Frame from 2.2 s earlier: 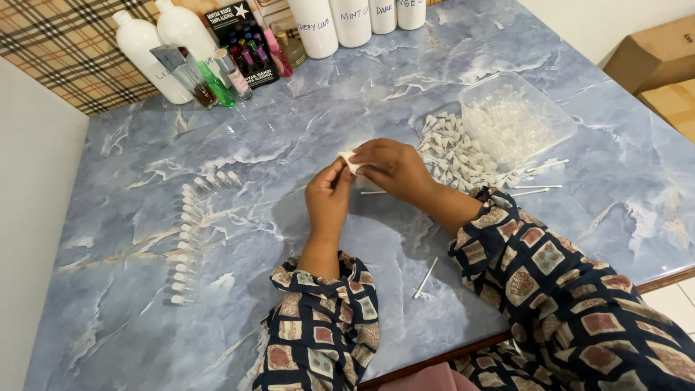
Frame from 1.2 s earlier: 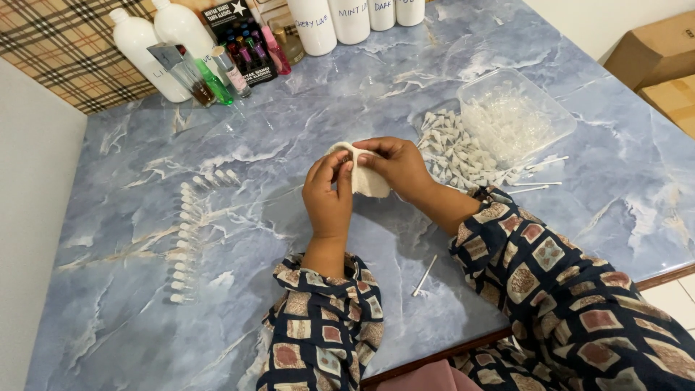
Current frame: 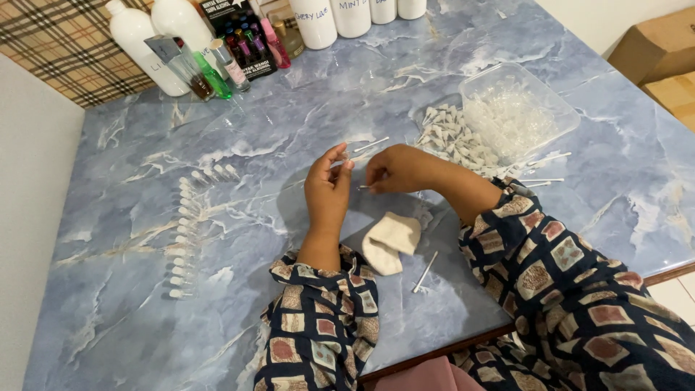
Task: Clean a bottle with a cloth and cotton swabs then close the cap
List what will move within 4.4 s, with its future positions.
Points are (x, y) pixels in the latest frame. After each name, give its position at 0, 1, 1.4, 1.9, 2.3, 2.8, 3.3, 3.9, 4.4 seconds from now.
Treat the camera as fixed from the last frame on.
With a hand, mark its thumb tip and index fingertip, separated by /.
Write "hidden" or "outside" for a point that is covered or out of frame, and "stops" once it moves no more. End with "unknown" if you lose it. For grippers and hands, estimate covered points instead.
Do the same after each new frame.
white cotton swab: (366, 187) (358, 163) stops
left hand: (347, 163)/(343, 146) (355, 170)/(355, 156) (354, 168)/(348, 152) stops
right hand: (371, 193)/(370, 185) (373, 158)/(374, 155) (365, 159)/(362, 148) (366, 164)/(364, 140) stops

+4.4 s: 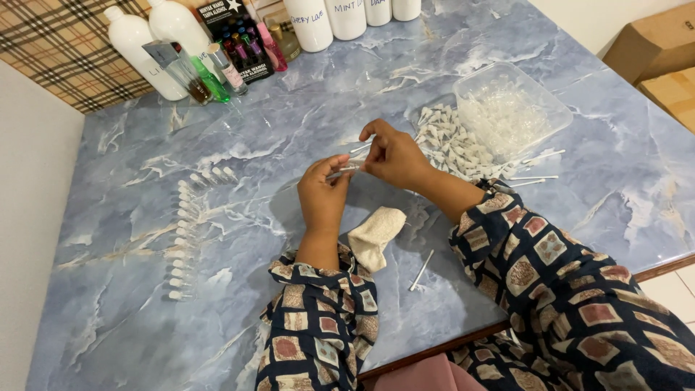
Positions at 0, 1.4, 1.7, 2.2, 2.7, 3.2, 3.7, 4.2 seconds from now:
white cotton swab: (354, 167) (353, 165) (352, 166) (353, 166) (355, 159) (370, 212) stops
left hand: (350, 173)/(346, 157) (350, 175)/(346, 157) (350, 174)/(345, 158) (349, 174)/(345, 156) (344, 171)/(338, 156) (351, 171)/(343, 156) (350, 178)/(349, 163) (344, 165)/(306, 136)
right hand: (365, 169)/(361, 141) (366, 164)/(357, 144) (366, 165)/(360, 139) (367, 166)/(363, 136) (369, 157)/(365, 136) (359, 183)/(356, 171) (362, 186)/(357, 173) (378, 159)/(369, 153)

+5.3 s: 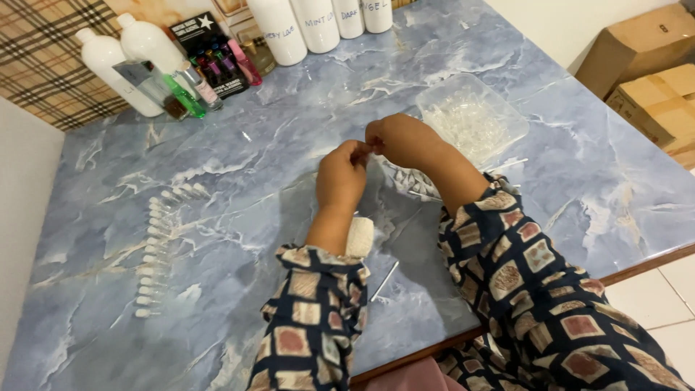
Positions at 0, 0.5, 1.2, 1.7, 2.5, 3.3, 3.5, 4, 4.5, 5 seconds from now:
small cream cloth: (361, 236) (361, 236) (361, 236) (361, 236) (361, 236) (361, 236) (361, 236) (361, 236) (352, 261) (332, 232)
white cotton swab: (347, 225) (347, 225) (337, 220) (324, 204) (314, 205) (313, 206) (314, 208) (326, 229) (317, 234) (306, 240)
small white bottle cap: hidden (323, 196) (307, 203) (309, 204) (309, 208) (308, 209) (309, 210) (296, 204) (303, 206) (315, 212)
left hand: (365, 160)/(372, 155) (318, 204)/(316, 196) (306, 210)/(311, 195) (310, 213)/(308, 197) (313, 213)/(309, 197) (312, 214)/(309, 198) (312, 214)/(309, 199) (298, 209)/(295, 199) (303, 211)/(298, 202) (318, 215)/(313, 204)
right hand: (381, 149)/(377, 149) (334, 202)/(327, 190) (354, 223)/(343, 217) (339, 201)/(336, 198) (327, 200)/(327, 197) (328, 202)/(327, 201) (328, 203)/(328, 203) (336, 216)/(330, 209) (354, 233)/(352, 226) (323, 203)/(323, 190)

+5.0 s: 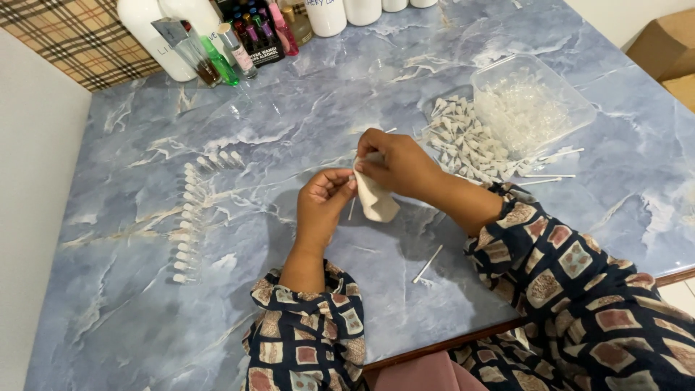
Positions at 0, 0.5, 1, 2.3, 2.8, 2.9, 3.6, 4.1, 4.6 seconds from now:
small cream cloth: (375, 197) (373, 188) (372, 191) (398, 222) (390, 210) stops
small clear glass bottle: hidden hidden hidden hidden hidden hidden (355, 167) (354, 169) (361, 154)
small white bottle cap: (352, 178) (344, 172) (345, 174) (344, 175) (354, 155) (357, 150) hidden hidden (362, 147)
left hand: (355, 182)/(350, 171) (340, 173)/(336, 168) (346, 175)/(340, 168) (342, 177)/(346, 163) (361, 170)/(351, 152) (357, 169)/(347, 147) (371, 165)/(367, 161) (366, 166)/(364, 159) (364, 159)/(362, 150)
right hand: (362, 170)/(362, 156) (359, 177)/(355, 166) (359, 178)/(354, 169) (375, 217)/(372, 207) (358, 169)/(355, 160) (366, 153)/(361, 142) (367, 154)/(364, 149) (371, 157)/(365, 156) (369, 170)/(361, 143)

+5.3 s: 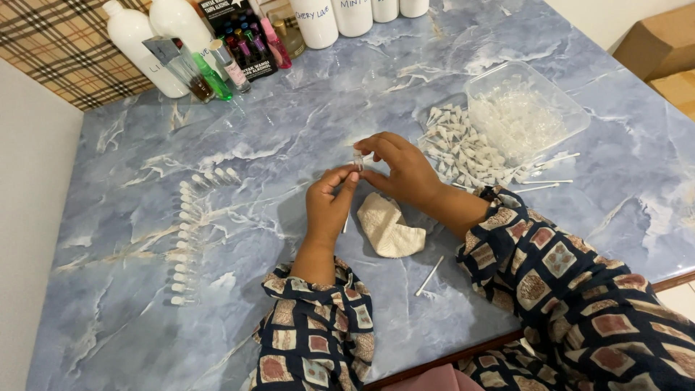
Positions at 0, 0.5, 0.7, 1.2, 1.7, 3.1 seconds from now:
small clear glass bottle: (358, 166) (365, 149) (372, 144) (361, 165) (359, 167) (214, 288)
small white bottle cap: (358, 156) (366, 134) (372, 129) (357, 159) (359, 158) (211, 280)
left hand: (356, 173)/(361, 168) (357, 172)/(358, 162) (360, 173)/(360, 162) (368, 174)/(364, 160) (367, 174)/(354, 169) (221, 292)/(210, 281)
right hand: (362, 172)/(358, 147) (359, 164)/(369, 126) (370, 157)/(376, 121) (361, 172)/(355, 154) (359, 169)/(360, 153) (221, 286)/(218, 277)

